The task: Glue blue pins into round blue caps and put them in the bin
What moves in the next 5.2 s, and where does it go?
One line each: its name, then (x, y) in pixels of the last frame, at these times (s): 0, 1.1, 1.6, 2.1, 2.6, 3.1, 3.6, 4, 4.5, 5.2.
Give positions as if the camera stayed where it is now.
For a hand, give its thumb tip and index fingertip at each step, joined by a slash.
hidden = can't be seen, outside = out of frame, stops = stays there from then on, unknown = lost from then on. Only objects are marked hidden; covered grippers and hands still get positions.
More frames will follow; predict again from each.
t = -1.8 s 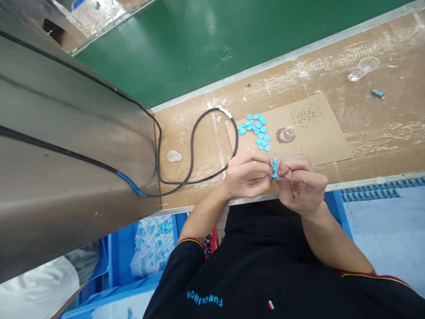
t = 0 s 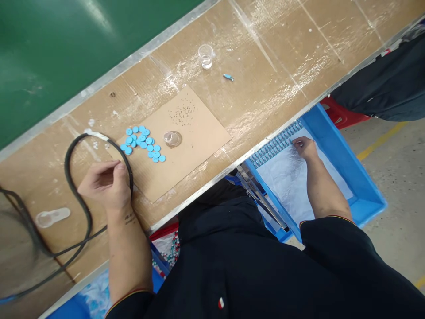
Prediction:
blue pin: (228, 77) (228, 77) (228, 77) (228, 73) (157, 115) (145, 136) (147, 143) stops
left hand: (121, 165)/(117, 163) (152, 171)/(153, 161) (167, 164)/(165, 149) (155, 162)/(164, 158) (172, 175)/(174, 168) (168, 175)/(170, 174) (165, 173)/(171, 171) stops
right hand: (295, 145)/(292, 144) (306, 136)/(313, 138) (247, 84)/(248, 70) (235, 69)/(237, 72) (179, 102)/(186, 97) (169, 123)/(174, 115) (168, 133)/(173, 127) stops

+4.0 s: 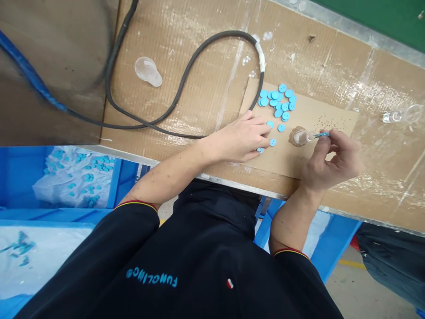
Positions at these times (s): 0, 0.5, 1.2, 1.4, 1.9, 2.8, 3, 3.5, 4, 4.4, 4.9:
blue pin: (322, 135) (321, 135) (320, 134) (321, 135) (288, 162) (260, 151) stops
left hand: (259, 151)/(261, 151) (258, 150)/(260, 152) (258, 149)/(260, 149) (258, 149)/(260, 149) (258, 146)/(258, 151) (257, 136)/(256, 145) (259, 139)/(257, 147) stops
right hand: (324, 139)/(321, 135) (322, 139)/(322, 134) (323, 140)/(320, 134) (324, 139)/(323, 134) (291, 164)/(296, 162) (267, 150)/(273, 151) (268, 151)/(273, 151) (267, 150)/(272, 150) (263, 151)/(270, 152) (267, 150)/(271, 150) (266, 153)/(265, 154)

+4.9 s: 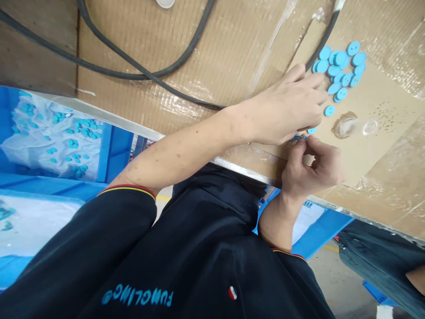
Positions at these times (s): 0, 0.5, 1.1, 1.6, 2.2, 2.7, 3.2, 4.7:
blue pin: (302, 137) (301, 139) (303, 137) (300, 136) (323, 164) (319, 172) (326, 175) hidden
round blue cap: (294, 138) (296, 137) (295, 138) (293, 136) (325, 154) (327, 162) (337, 166) hidden
left hand: (296, 123)/(290, 132) (300, 126)/(287, 130) (301, 128)/(285, 129) (291, 122)/(289, 130) (337, 156)/(317, 157) (335, 170)/(317, 163) (331, 166)/(323, 164) (273, 163)/(273, 170)
right hand: (302, 141)/(299, 142) (304, 142)/(298, 146) (303, 141)/(301, 145) (303, 142)/(299, 145) (299, 167)/(309, 176) (309, 164)/(337, 178) (329, 169)/(358, 188) unknown

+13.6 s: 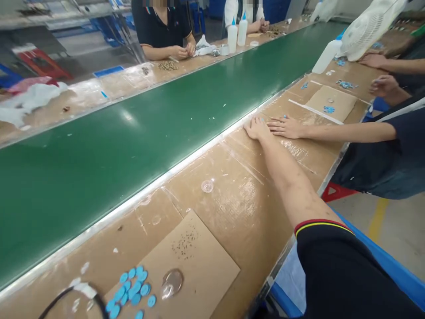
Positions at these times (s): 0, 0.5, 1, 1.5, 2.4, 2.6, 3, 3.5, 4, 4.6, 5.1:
right hand: (242, 132)/(245, 124) (269, 181)/(268, 172) (266, 204)/(270, 193) (269, 200)/(276, 196) (255, 180)/(256, 174) (266, 154)/(273, 146) (257, 215)/(256, 209) (257, 213)/(260, 208) (258, 213)/(262, 206) (259, 213)/(263, 209) (261, 213)/(265, 211)

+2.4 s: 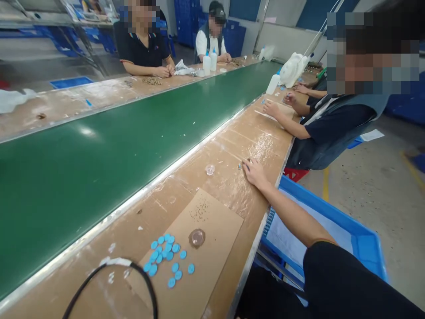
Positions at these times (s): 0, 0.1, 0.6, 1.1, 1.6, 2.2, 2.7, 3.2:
right hand: (242, 164)/(241, 161) (247, 145)/(251, 140) (248, 187)/(246, 184) (247, 187)/(249, 184) (248, 187)/(249, 183) (249, 187)/(251, 184) stops

